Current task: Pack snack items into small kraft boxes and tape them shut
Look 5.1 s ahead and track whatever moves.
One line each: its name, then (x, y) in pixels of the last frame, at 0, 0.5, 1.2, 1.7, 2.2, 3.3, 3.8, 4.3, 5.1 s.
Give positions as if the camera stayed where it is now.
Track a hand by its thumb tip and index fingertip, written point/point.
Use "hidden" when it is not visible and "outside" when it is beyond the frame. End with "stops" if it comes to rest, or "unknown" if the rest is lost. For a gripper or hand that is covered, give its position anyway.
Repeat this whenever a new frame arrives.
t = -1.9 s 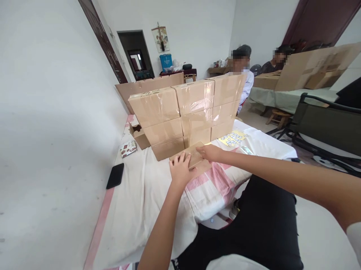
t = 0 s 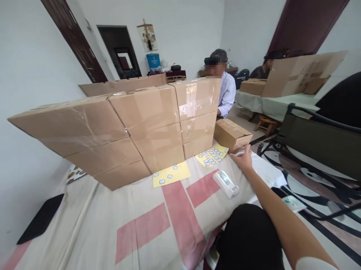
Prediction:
kraft box with tabbed flaps: (89, 154) (89, 154) (89, 154) (89, 154) (89, 154) (45, 163) outside (159, 212) (147, 208)
white snack packet with brown squares: (76, 174) (76, 174) (76, 174) (76, 174) (73, 167) hidden hidden hidden (144, 176)
right hand: (232, 152)/(249, 144) (232, 154)/(231, 151) (126, 187)/(126, 188) (96, 168)/(111, 156) (96, 167)/(111, 157) (64, 179)/(68, 168) outside outside outside

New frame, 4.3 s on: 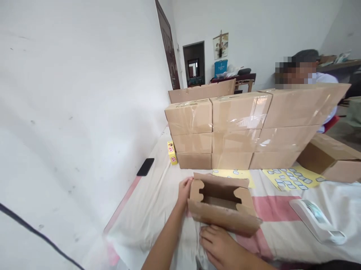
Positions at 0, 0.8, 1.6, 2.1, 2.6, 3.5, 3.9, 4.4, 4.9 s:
kraft box with tabbed flaps: (222, 204) (220, 193) (214, 221) (219, 214) (225, 224) (225, 225) (230, 225) (227, 222) (222, 216)
white snack packet with brown squares: hidden (212, 168) (215, 177) (256, 162) (227, 201) (213, 200) (220, 211) stops
right hand: (206, 252)/(202, 249) (226, 252)/(220, 255) (224, 175)/(228, 179) (288, 153)/(289, 158) (245, 188)/(250, 190) (235, 207)/(234, 204) (256, 200)/(248, 195) (248, 206)/(245, 197) (246, 200)/(245, 195)

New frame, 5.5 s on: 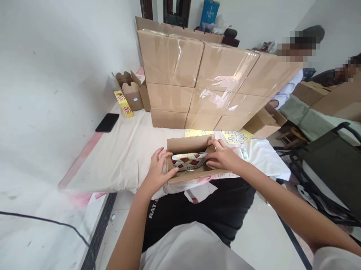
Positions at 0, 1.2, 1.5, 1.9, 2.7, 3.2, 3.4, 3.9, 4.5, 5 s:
kraft box with tabbed flaps: (193, 160) (195, 160) (197, 158) (198, 160) (191, 155) (183, 146) (183, 144) stops
left hand: (176, 167)/(173, 156) (181, 167)/(174, 161) (182, 158)/(180, 157) (177, 170)/(174, 144) (186, 162)/(186, 152) (181, 153)/(179, 141) stops
right hand: (207, 162)/(208, 161) (216, 154)/(211, 155) (214, 154)/(207, 155) (228, 157)/(220, 147) (215, 164)/(220, 150) (257, 166)/(259, 160) (248, 164)/(251, 152) (247, 160)/(246, 150) (242, 163)/(249, 155) (243, 162)/(245, 154)

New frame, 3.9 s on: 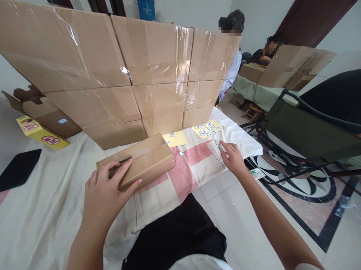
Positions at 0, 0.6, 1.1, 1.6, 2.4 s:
right hand: (222, 151)/(219, 141) (219, 155)/(223, 145) (220, 154)/(219, 145) (220, 153)/(219, 145) (221, 148)/(224, 152)

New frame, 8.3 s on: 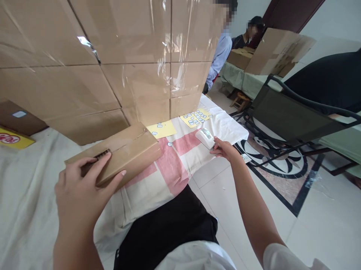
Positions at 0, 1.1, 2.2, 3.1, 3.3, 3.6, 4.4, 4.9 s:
kraft box with tabbed flaps: (118, 156) (118, 155) (120, 154) (114, 155) (114, 155) (106, 159) (122, 153) (124, 152)
strip of clear tape: hidden hidden (210, 149) (123, 199) (118, 194) (96, 202) (84, 166) (98, 159)
left hand: (124, 169)/(107, 155) (123, 170)/(106, 155) (122, 168)/(109, 155) (120, 198)/(122, 195) (104, 205)/(104, 204) (88, 202)/(86, 201) (75, 170)/(76, 169) (98, 157)/(99, 162)
right hand: (213, 136)/(216, 147) (217, 139)/(216, 147) (215, 145)/(215, 148) (124, 201)/(118, 215) (131, 186)/(126, 184) (102, 149)/(89, 141) (108, 154)/(100, 156) (108, 155)/(98, 147)

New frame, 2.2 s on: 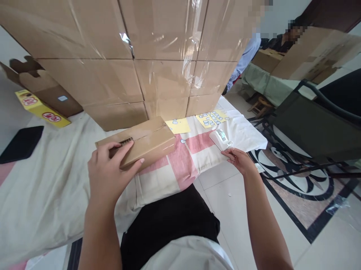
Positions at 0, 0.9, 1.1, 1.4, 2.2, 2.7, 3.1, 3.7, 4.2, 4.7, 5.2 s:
kraft box with tabbed flaps: (140, 144) (136, 144) (136, 144) (129, 146) (141, 143) (143, 142) stops
strip of clear tape: (223, 152) (140, 185) (136, 179) (119, 182) (112, 149) (123, 145) (128, 143) stops
left hand: (140, 157)/(130, 143) (137, 183)/(140, 181) (124, 186)/(126, 185) (112, 181)/(112, 179) (105, 151)/(106, 150) (124, 143)/(124, 148) (129, 144)/(127, 145) (129, 144)/(122, 137) (125, 136)/(122, 145) (124, 135)/(123, 144) (126, 140)/(122, 137)
right hand: (229, 149)/(229, 152) (140, 187)/(134, 198) (147, 175)/(143, 172) (129, 136)/(120, 128) (131, 142)/(123, 143) (131, 143)/(123, 134) (133, 143)/(123, 133) (135, 142)/(122, 119) stops

